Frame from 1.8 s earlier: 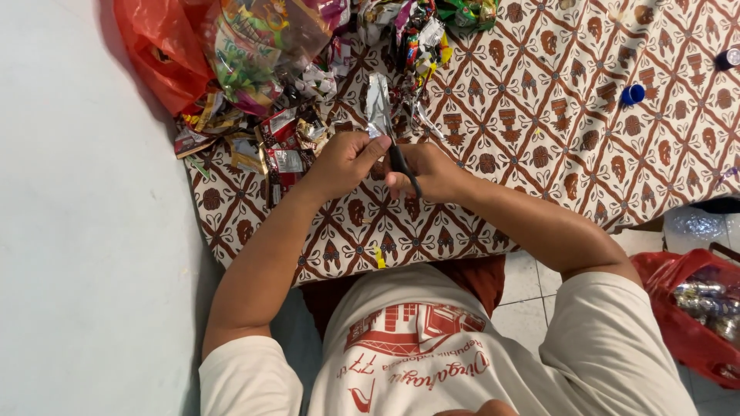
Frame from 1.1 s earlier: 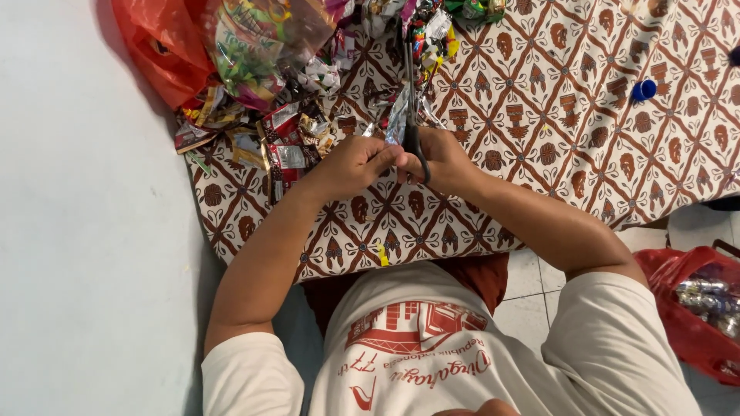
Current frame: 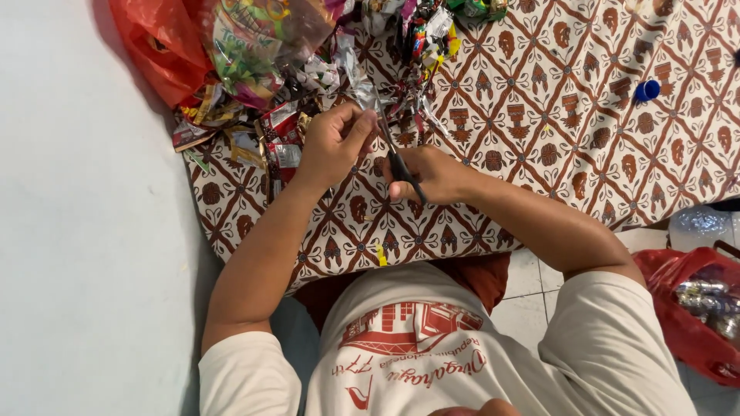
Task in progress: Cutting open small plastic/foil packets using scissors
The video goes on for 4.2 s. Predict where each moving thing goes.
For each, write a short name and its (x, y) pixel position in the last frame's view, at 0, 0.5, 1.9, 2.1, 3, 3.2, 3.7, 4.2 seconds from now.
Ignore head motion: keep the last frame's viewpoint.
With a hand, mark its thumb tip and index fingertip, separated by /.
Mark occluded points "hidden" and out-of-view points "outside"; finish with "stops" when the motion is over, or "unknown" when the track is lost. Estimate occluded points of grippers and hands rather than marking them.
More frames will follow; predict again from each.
black-handled scissors: (390, 143) (389, 144) (415, 117) (402, 132) (390, 145) stops
silver foil wrapper: (363, 90) (368, 94) (397, 115) (383, 111) (371, 84) (377, 90) stops
left hand: (373, 113)/(373, 136) (378, 117)/(376, 141) (397, 154)/(385, 174) (385, 123)/(380, 143) (373, 120)/(377, 134) (377, 124)/(380, 136) stops
right hand: (385, 190)/(394, 186) (384, 193)/(393, 187) (390, 157)/(402, 163) (386, 172)/(396, 178) (381, 191)/(388, 192) (383, 189)/(389, 189) stops

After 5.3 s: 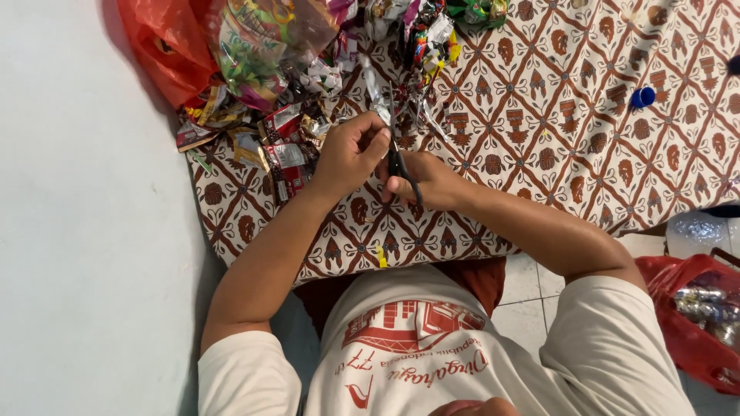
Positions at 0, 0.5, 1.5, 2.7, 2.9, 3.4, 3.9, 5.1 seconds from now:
black-handled scissors: (393, 144) (391, 146) (393, 142) (411, 122) (423, 106) (409, 128) (406, 124) (397, 134)
silver foil wrapper: (375, 95) (379, 97) (385, 116) (390, 141) (380, 140) (358, 105) hidden hidden
dark brown and red sachet: (289, 162) (289, 162) (289, 162) (289, 162) (289, 162) (289, 162) (289, 162) (313, 164)
left hand: (386, 132)/(386, 146) (382, 135)/(380, 149) (384, 146)/(378, 158) (385, 160)/(374, 173) (375, 158)/(364, 170) (363, 119)/(360, 127) (345, 108)/(350, 93) (307, 150)/(311, 141)
right hand: (377, 182)/(388, 191) (379, 187)/(388, 190) (380, 183)/(392, 189) (394, 154)/(394, 164) (416, 123)/(406, 148) (428, 142)/(385, 168) (412, 144)/(381, 166) (399, 149)/(381, 170)

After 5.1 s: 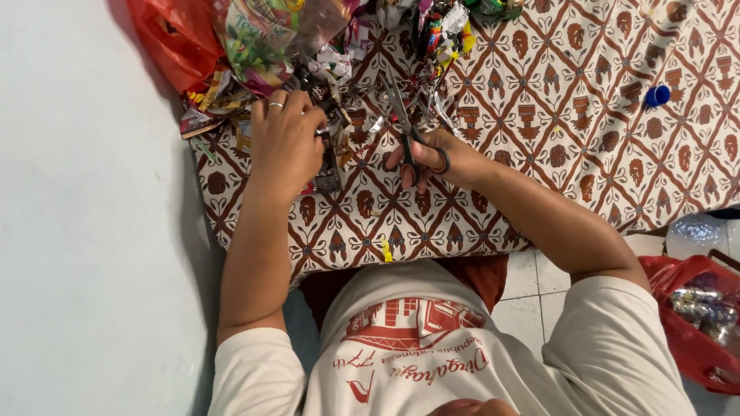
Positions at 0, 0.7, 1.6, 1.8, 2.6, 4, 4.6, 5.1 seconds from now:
black-handled scissors: (407, 127) (403, 131) (395, 143) (399, 140) (398, 142) (402, 144) (404, 141) (409, 138)
dark brown and red sachet: (320, 156) (342, 97) (342, 72) (352, 67) (336, 69) (362, 87) (371, 96) (377, 99)
left hand: (314, 142)/(318, 132) (319, 90)/(314, 89) (324, 71)/(294, 63) (363, 80)/(350, 84) (337, 62)/(340, 75) (371, 78)/(367, 91) (385, 89)/(376, 107) (385, 97)/(383, 95)
right hand: (410, 143)/(389, 163) (411, 167)/(392, 179) (399, 191)/(392, 189) (403, 190)/(394, 183) (401, 188)/(399, 185) (393, 193)/(398, 181) (394, 190)/(397, 176) (392, 185)/(398, 172)

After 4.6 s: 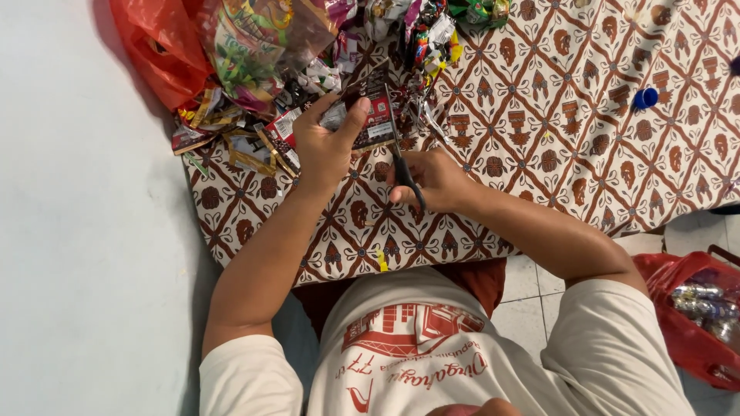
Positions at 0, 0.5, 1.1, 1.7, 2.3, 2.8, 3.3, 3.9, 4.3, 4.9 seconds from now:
black-handled scissors: (397, 150) (401, 148) (412, 141) (416, 134) (398, 150) (392, 157) (395, 153) (397, 147) (402, 146) (414, 138)
dark brown and red sachet: (360, 111) (366, 113) (378, 122) (381, 130) (346, 100) (347, 106) (353, 111) (360, 112) (366, 119) (384, 132)
left hand: (375, 101)/(367, 119) (376, 109)/(374, 106) (388, 125)/(381, 111) (394, 129)/(384, 115) (346, 99)/(346, 97) (358, 108)/(351, 96) (365, 106)/(361, 94) (369, 115)/(365, 101) (379, 120)/(375, 108) (395, 136)/(390, 118)
right hand: (387, 199)/(391, 186) (386, 196)/(392, 182) (386, 185)/(399, 177) (389, 176)/(407, 174) (389, 198)/(392, 187) (387, 207)/(391, 191) (385, 205)/(393, 192) (386, 201)/(394, 187) (387, 196)/(394, 182) (384, 185)/(402, 178)

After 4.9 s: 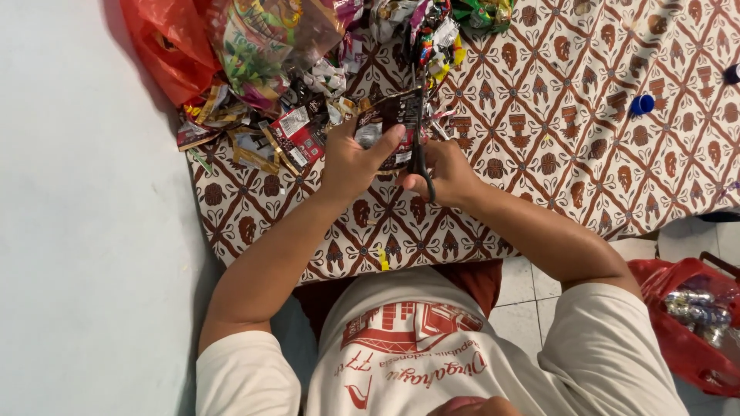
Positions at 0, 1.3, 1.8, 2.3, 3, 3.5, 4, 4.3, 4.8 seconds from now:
black-handled scissors: (417, 138) (393, 157) (396, 158) (394, 156) (399, 155) (402, 153) (404, 148) (402, 135) (385, 106)
dark brown and red sachet: (387, 131) (352, 107) (356, 109) (355, 111) (364, 115) (368, 118) (370, 118) (368, 108) (354, 71)
left hand: (398, 135)/(393, 117) (364, 103)/(359, 91) (369, 104)/(363, 92) (368, 101)/(367, 101) (371, 112)/(363, 107) (380, 119)/(373, 105) (379, 119)/(374, 113) (383, 104)/(376, 102) (373, 63)/(357, 38)
right hand: (387, 183)/(404, 177) (386, 208)/(391, 191) (392, 210)/(393, 193) (391, 210)/(395, 192) (393, 208)/(393, 192) (393, 205)/(391, 187) (388, 198)/(394, 183) (375, 176)/(392, 170) (363, 144)/(371, 131)

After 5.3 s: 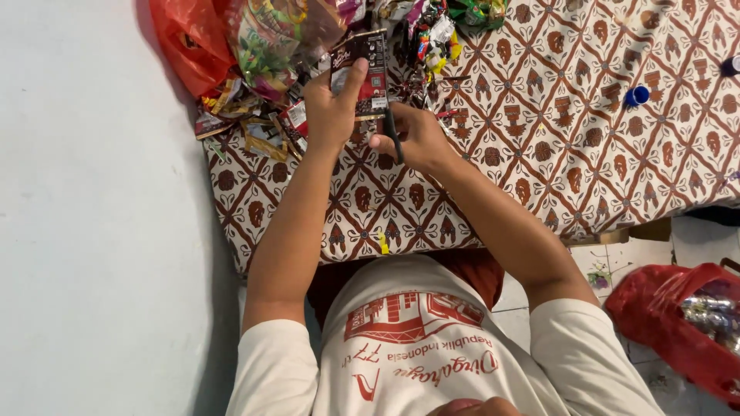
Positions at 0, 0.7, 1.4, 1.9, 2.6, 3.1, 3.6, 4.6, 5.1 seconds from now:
black-handled scissors: (388, 106) (393, 108) (402, 100) (399, 98) (375, 130) (375, 129) (374, 130) (383, 123) (389, 120)
dark brown and red sachet: (358, 76) (366, 84) (376, 96) (367, 89) (339, 74) (342, 72) (340, 72) (358, 81) (364, 88)
left hand: (363, 65)/(357, 98) (370, 73)/(365, 101) (381, 84)/(372, 113) (375, 75)/(369, 108) (339, 64)/(345, 80) (343, 65)/(350, 74) (340, 64)/(345, 69) (360, 71)/(361, 94) (374, 72)/(371, 97)
right hand: (369, 142)/(382, 137) (373, 145)/(380, 137) (383, 136)/(375, 122) (367, 134)/(380, 133) (369, 173)/(377, 165) (368, 171)/(376, 165) (368, 176)/(377, 165) (372, 163)/(380, 158) (367, 154)/(381, 149)

